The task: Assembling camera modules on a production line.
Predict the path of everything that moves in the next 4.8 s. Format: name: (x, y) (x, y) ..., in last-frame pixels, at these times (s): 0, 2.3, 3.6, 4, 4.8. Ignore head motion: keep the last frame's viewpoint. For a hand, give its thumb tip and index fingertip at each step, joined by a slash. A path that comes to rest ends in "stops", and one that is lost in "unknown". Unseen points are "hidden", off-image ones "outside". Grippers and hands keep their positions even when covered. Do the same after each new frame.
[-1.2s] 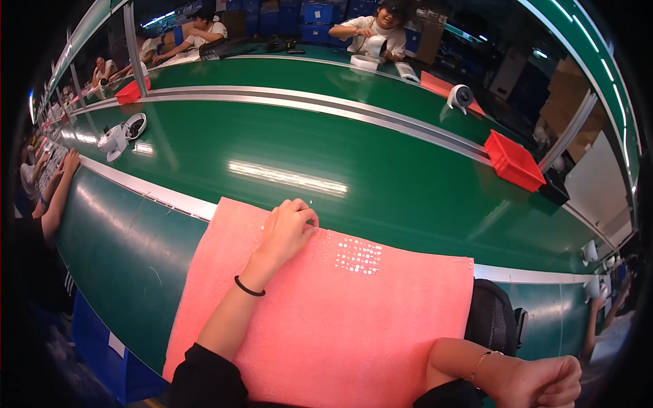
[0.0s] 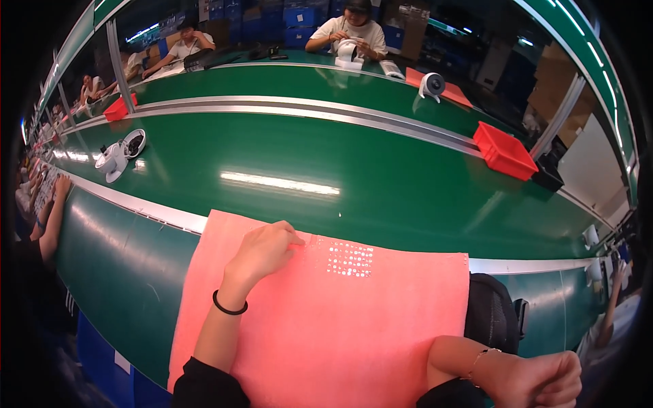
left hand: (287, 250)/(297, 244) (297, 295)/(307, 242) (298, 293)/(310, 240) (301, 294)/(313, 235) (264, 190)/(287, 193)

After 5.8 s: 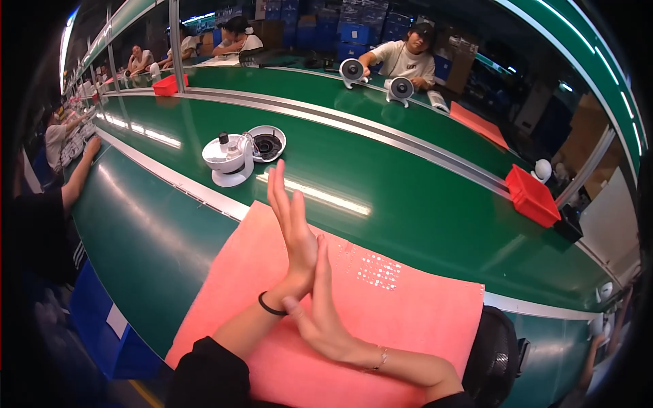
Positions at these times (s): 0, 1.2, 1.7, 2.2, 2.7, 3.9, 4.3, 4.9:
white camera body with curved stand: (228, 157) (238, 154) (270, 161) (270, 299) (298, 320) (292, 298) stops
round black-faced camera cover with white rim: (265, 144) (281, 155) (346, 199) (317, 328) (328, 351) (317, 335) (308, 334) (311, 333)
left hand: (297, 191)/(281, 164) (215, 147)/(220, 159) (234, 134)/(249, 148) (319, 277)/(319, 283) (294, 269)/(282, 272) (290, 374)/(291, 328) (285, 355)/(274, 323) (281, 349)/(250, 336)
right hand: (300, 286)/(336, 234) (380, 232)/(379, 200) (370, 238)/(361, 213) (339, 342)/(326, 289) (358, 354)/(352, 325) (327, 306)/(341, 310) (319, 308)/(338, 310) (327, 304)/(351, 307)

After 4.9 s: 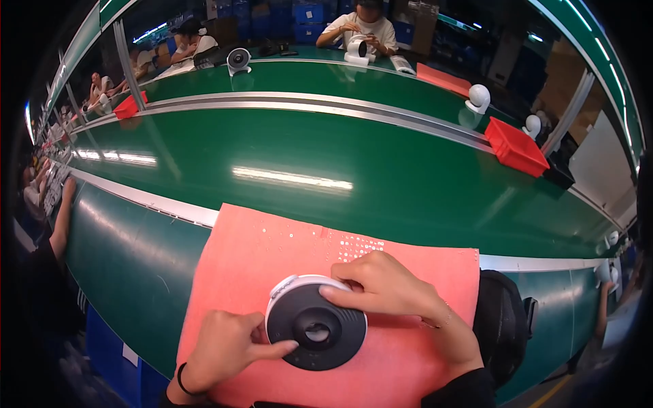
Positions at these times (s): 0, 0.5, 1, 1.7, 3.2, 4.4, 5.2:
white camera body with curved stand: (286, 291) (277, 290) (278, 288) (278, 287) (320, 279) (401, 198) (489, 199)
round black-faced camera cover with white rim: (316, 325) (305, 318) (303, 317) (302, 318) (367, 327) (416, 174) (497, 183)
left hand: (291, 348)/(258, 340) (291, 346)/(257, 338) (290, 340)/(255, 331) (288, 339)/(255, 330) (300, 341)/(285, 279) (363, 258)/(354, 223) (363, 273)/(369, 260)
right hand: (325, 294)/(351, 291) (326, 288)/(351, 290) (324, 292)/(352, 291) (317, 358)/(289, 330) (306, 314)/(309, 260) (401, 189)/(395, 187) (355, 235)/(354, 235)

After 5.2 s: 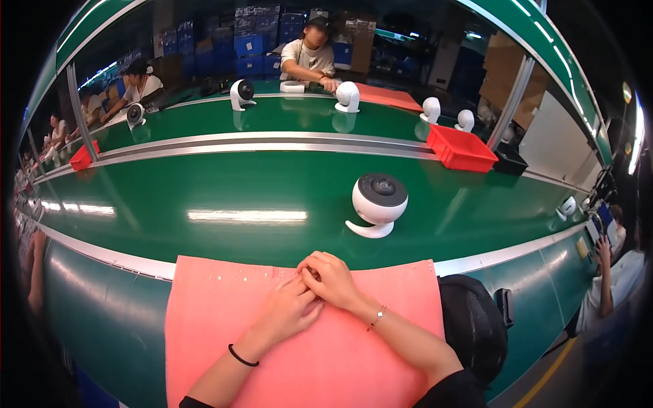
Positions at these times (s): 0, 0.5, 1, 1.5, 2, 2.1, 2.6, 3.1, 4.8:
left hand: (320, 306)/(323, 292) (320, 305)/(322, 293) (320, 307)/(321, 293) (320, 307)/(321, 293) (320, 305)/(320, 291) (320, 303)/(321, 290) (319, 304)/(320, 293) (320, 304)/(321, 293) (347, 259)/(344, 244)
right hand: (305, 269)/(304, 269) (305, 270)/(304, 270) (305, 270)/(304, 271) (306, 271)/(303, 271) (304, 271)/(304, 273) (305, 268)/(304, 270) (305, 271)/(304, 272) (305, 270)/(304, 272) (349, 242)/(341, 228)

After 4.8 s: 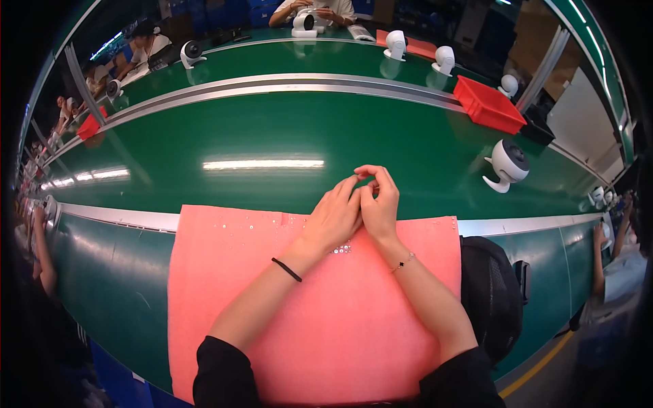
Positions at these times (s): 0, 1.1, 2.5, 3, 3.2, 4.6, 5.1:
left hand: (364, 209)/(361, 192) (349, 251)/(359, 216) (349, 239)/(360, 227) (346, 235)/(356, 222) (341, 215)/(340, 210) (329, 193)/(319, 197) (315, 190)/(298, 194)
right hand: (367, 190)/(359, 175) (356, 192)/(350, 180) (286, 287)/(276, 278) (289, 288)/(274, 273) (291, 286)/(274, 273) (296, 272)/(278, 258) (314, 230)/(314, 202)

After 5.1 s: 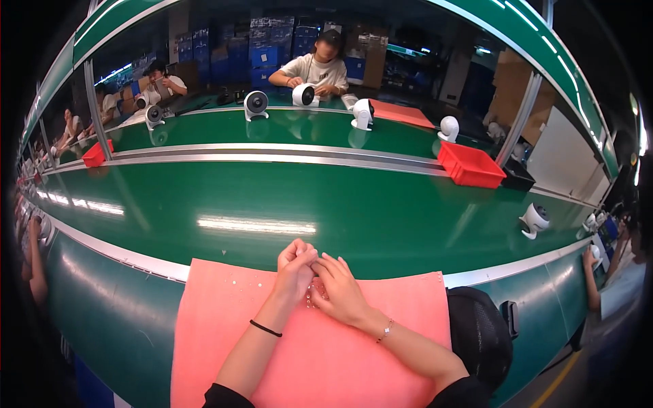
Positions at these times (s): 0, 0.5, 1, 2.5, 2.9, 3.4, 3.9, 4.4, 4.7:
left hand: (315, 253)/(300, 256) (336, 264)/(325, 265) (326, 249)/(329, 237) (358, 298)/(352, 284) (354, 294)/(349, 289) (330, 271)/(327, 281) (303, 249)/(305, 262) stops
right hand: (313, 289)/(314, 263) (322, 286)/(324, 277) (327, 278)/(324, 244) (319, 302)/(319, 284) (317, 304)/(320, 285) (317, 300)/(319, 283) (311, 302)/(300, 284) stops

